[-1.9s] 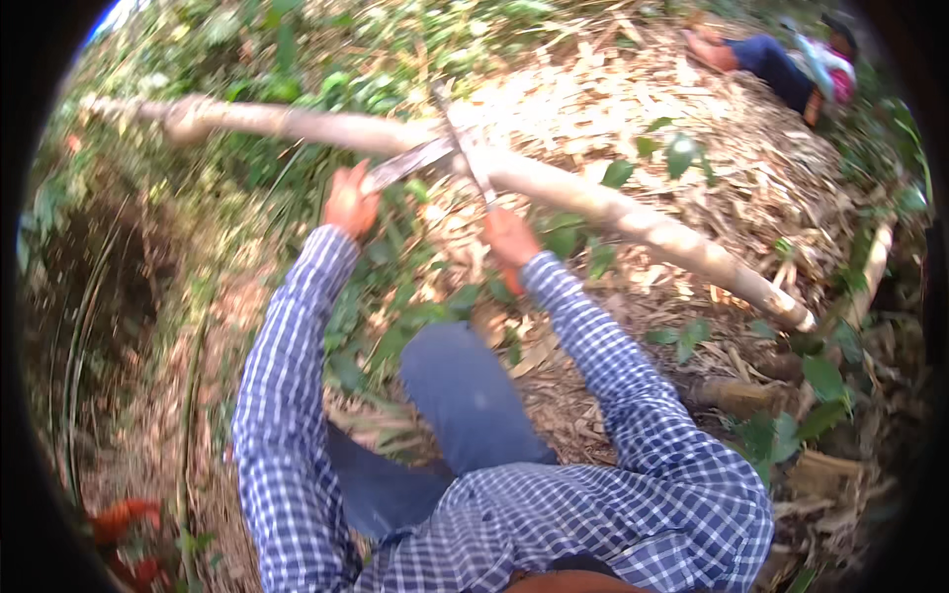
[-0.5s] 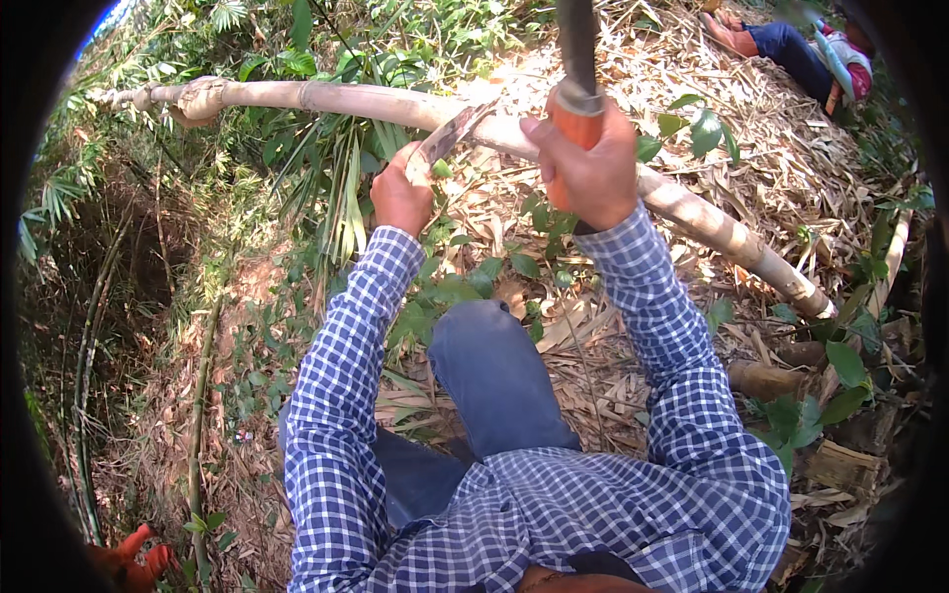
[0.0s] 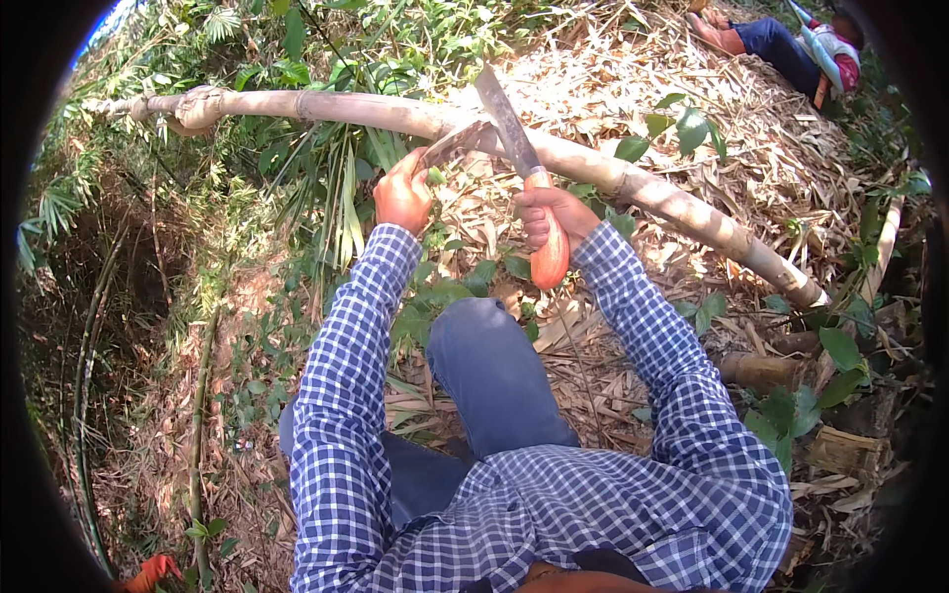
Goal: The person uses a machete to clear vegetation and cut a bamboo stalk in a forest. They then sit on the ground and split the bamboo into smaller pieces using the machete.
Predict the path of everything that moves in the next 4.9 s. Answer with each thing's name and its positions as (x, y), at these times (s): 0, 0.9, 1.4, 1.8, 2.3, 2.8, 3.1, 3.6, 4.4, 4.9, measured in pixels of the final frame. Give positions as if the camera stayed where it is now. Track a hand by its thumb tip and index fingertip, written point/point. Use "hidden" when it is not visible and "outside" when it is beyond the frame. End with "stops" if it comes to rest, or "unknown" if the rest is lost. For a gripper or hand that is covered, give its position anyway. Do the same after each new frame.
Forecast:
machete with orange handle: (522, 156) (529, 158) (554, 217) (482, 152) (257, 330) (244, 309) (249, 319) (264, 368) (273, 389) (282, 390)
short split bamboo piece: (448, 145) (436, 158) (442, 164) (371, 179) (232, 302) (229, 356) (240, 361) (242, 356) (250, 365) (258, 361)
left hand: (424, 176)/(425, 152) (418, 181)/(416, 166) (422, 188)/(425, 180) (367, 219)/(381, 199) (233, 336)/(244, 319) (227, 380)/(239, 366) (237, 388)/(250, 376) (242, 391)/(255, 378) (246, 388)/(264, 376) (257, 392)/(274, 378)
right hand: (518, 204)/(526, 206) (527, 195)/(527, 201) (545, 277)/(555, 280) (494, 226)/(505, 206) (311, 301)/(312, 283) (300, 302)/(304, 286) (303, 312)/(304, 294) (301, 318)/(303, 304) (314, 354)/(309, 337) (310, 338)/(312, 323)

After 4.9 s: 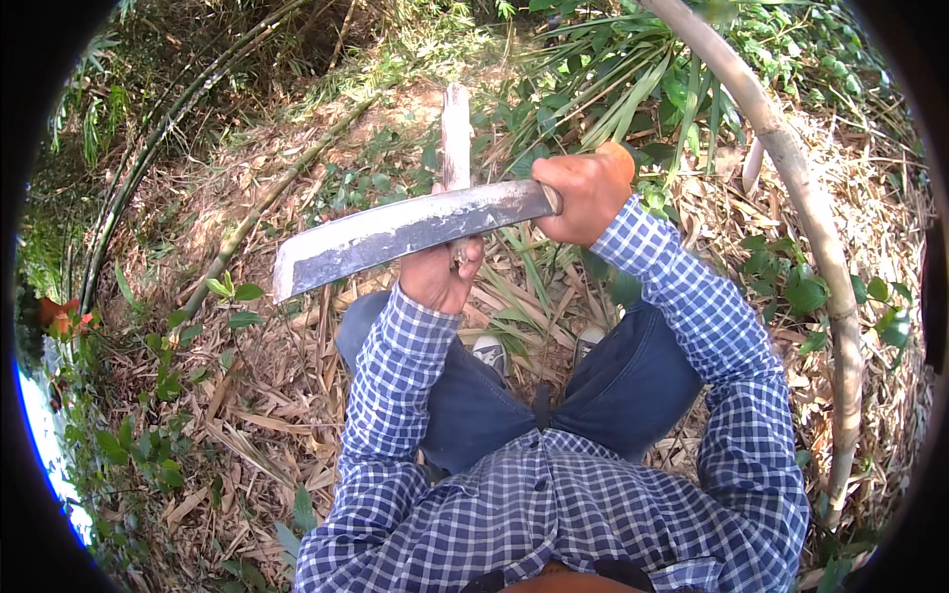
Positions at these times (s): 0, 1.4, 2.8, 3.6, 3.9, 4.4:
machete with orange handle: (457, 215) (446, 189) (532, 68) (472, 140) (529, 55) (463, 160)
short split bamboo piece: (457, 168) (399, 154) (473, 164) (469, 157) (479, 149) (452, 139)
left hand: (428, 198)/(461, 198) (396, 184)/(417, 169) (447, 193)/(475, 179) (490, 213)/(487, 186) (489, 215)/(476, 180) (482, 202)/(460, 164)
right hand: (535, 190)/(550, 178) (512, 202)/(523, 183) (591, 117)/(602, 117) (544, 153)/(565, 148) (599, 115)/(612, 118) (541, 172)/(554, 160)

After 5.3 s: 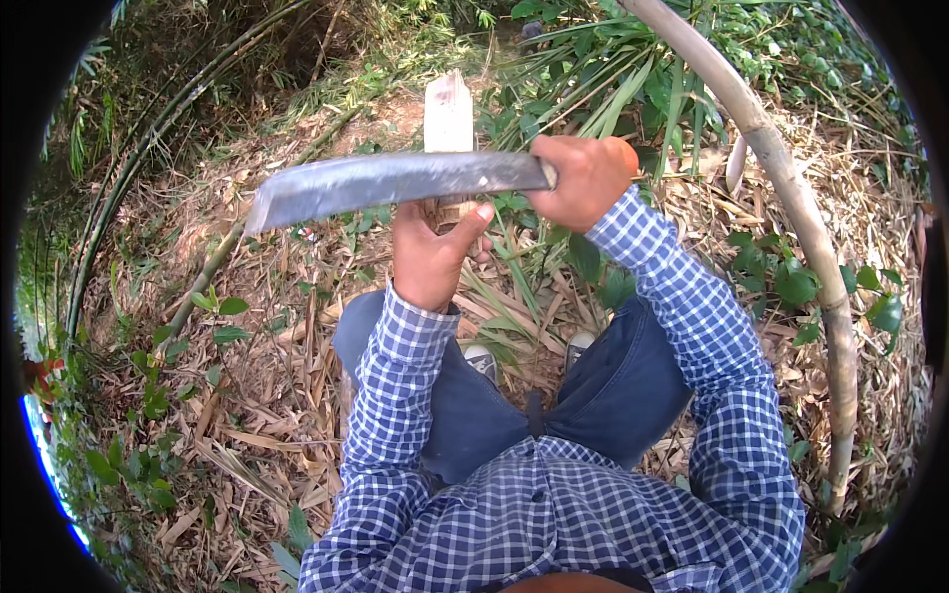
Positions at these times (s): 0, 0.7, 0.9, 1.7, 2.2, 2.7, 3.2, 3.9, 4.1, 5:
machete with orange handle: (445, 173) (430, 199) (449, 184) (566, 53) (446, 195) (453, 198) (486, 115) (545, 63) (439, 162) (450, 160)
short split bamboo piece: (449, 145) (454, 161) (461, 155) (473, 176) (441, 162) (426, 160) (446, 191) (461, 167) (456, 168) (449, 140)
left hand: (486, 213)/(458, 180) (481, 216)/(464, 187) (486, 224)/(466, 188) (468, 243)/(475, 182) (392, 191)/(443, 167) (413, 201)/(437, 183) (421, 197)/(464, 181) (428, 191)/(468, 184) (430, 191)/(463, 184) (483, 211)/(455, 174)
right hand: (532, 168)/(547, 161) (517, 192)/(527, 177) (533, 169)/(541, 155) (591, 101)/(599, 107) (508, 200)/(520, 184) (508, 215)/(517, 199) (557, 154)/(573, 147) (596, 114)/(603, 108) (530, 165)/(541, 157) (541, 164)/(551, 155)

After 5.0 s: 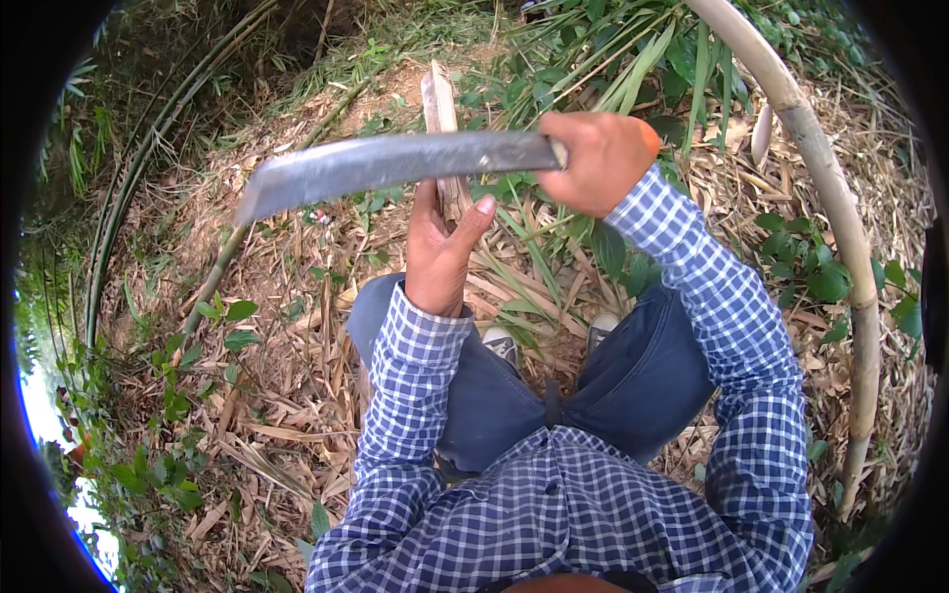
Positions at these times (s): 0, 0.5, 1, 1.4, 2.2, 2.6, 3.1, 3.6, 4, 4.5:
machete with orange handle: (449, 154) (567, 33) (463, 176) (470, 132) (565, 53) (462, 181) (473, 123) (585, 36) (451, 193) (570, 28)
short split bamboo piece: (446, 133) (469, 148) (452, 144) (447, 155) (455, 159) (466, 146) (466, 159) (478, 160) (450, 153) (469, 149)
left hand: (487, 205)/(457, 166) (505, 224)/(463, 175) (499, 213)/(468, 174) (494, 201)/(452, 163) (498, 214)/(464, 174) (502, 220)/(469, 175) (488, 206)/(479, 170) (495, 232)/(493, 170) (479, 231)/(490, 184) (495, 251)/(496, 175)
right hand: (543, 151)/(553, 141) (604, 87)/(612, 83) (539, 153)/(545, 134) (552, 135)/(567, 125) (611, 94)/(620, 94) (539, 167)/(552, 152) (564, 139)/(579, 132) (614, 90)/(624, 86) (530, 183)/(544, 169) (610, 78)/(618, 72)

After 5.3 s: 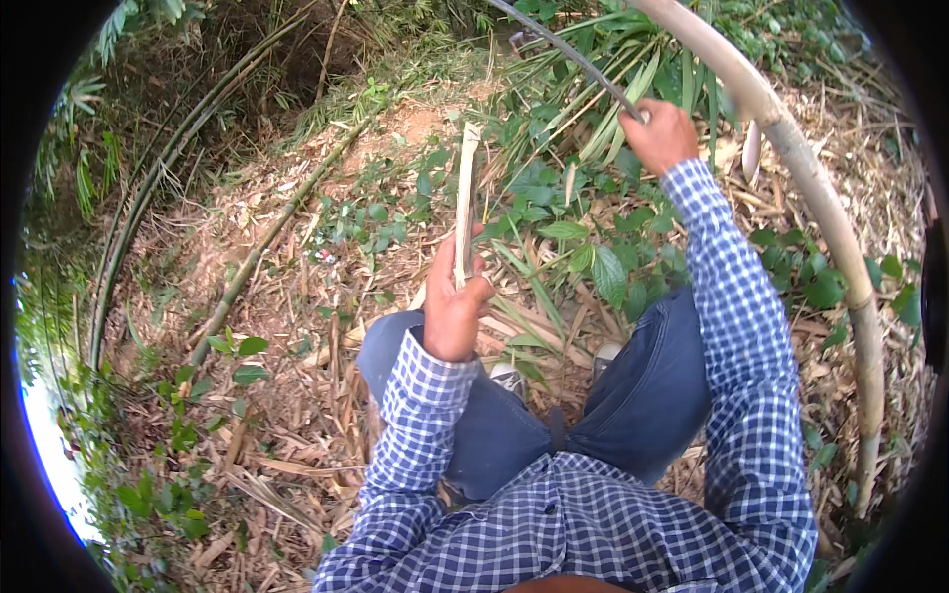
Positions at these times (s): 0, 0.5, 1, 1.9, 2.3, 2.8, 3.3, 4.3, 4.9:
machete with orange handle: (581, 62) (466, 184) (515, 99) (452, 234) (548, 69) (441, 253) (471, 183) (451, 232) (608, 79)
short split bamboo piece: (467, 205) (505, 224) (494, 205) (451, 205) (481, 217) (450, 217) (463, 221) (446, 208) (430, 243)
left hand: (482, 282)/(474, 227) (487, 277)/(471, 219) (463, 255)/(442, 193) (479, 240)/(483, 229) (495, 257)/(497, 252) (476, 255)/(479, 245) (483, 246)/(489, 238) (475, 249)/(481, 239) (465, 280)/(468, 268)
right hand: (617, 111)/(626, 113) (532, 204)/(527, 155) (538, 164)/(540, 152) (521, 223)/(530, 209) (594, 116)/(604, 114) (510, 230)/(518, 213) (554, 165)/(561, 152) (525, 210)/(528, 193) (640, 116)/(647, 120)

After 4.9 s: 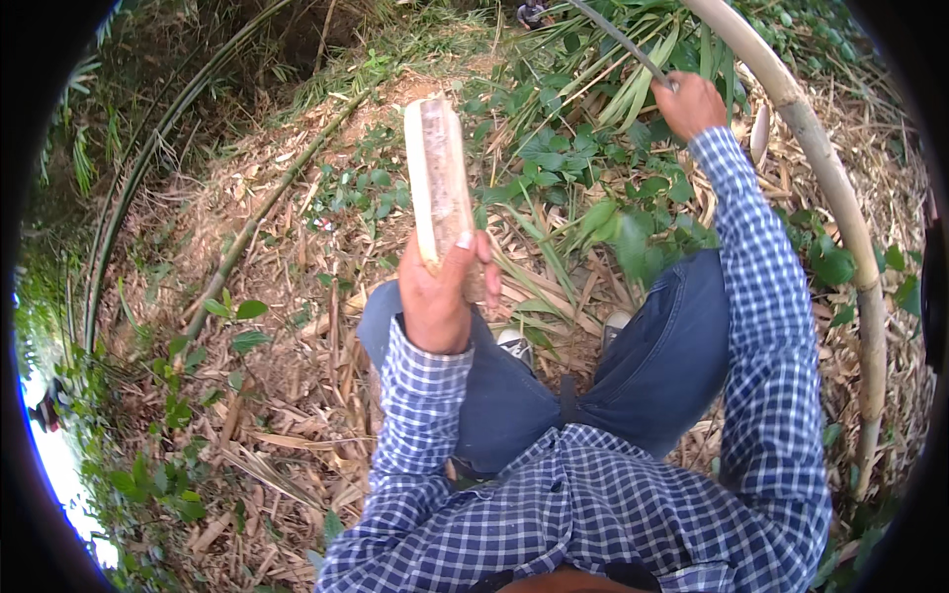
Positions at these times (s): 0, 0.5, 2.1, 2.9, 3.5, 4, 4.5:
machete with orange handle: (626, 43) (473, 189) (522, 70) (502, 144) (688, 52) (651, 44) (613, 90)
short split bamboo piece: (442, 190) (473, 171) (463, 193) (485, 184) (536, 193) (541, 150) (541, 157)
left hand: (480, 229)/(482, 218) (496, 212)/(499, 196) (481, 231)/(485, 216) (497, 213)/(502, 201) (551, 247)/(545, 201) (553, 175)/(558, 162) (543, 172)/(554, 170)
right hand: (657, 81)/(664, 86) (548, 170)/(556, 155) (607, 111)/(613, 107) (586, 140)/(590, 123) (711, 105)/(713, 120) (647, 132)/(651, 159) (626, 157)/(635, 177)

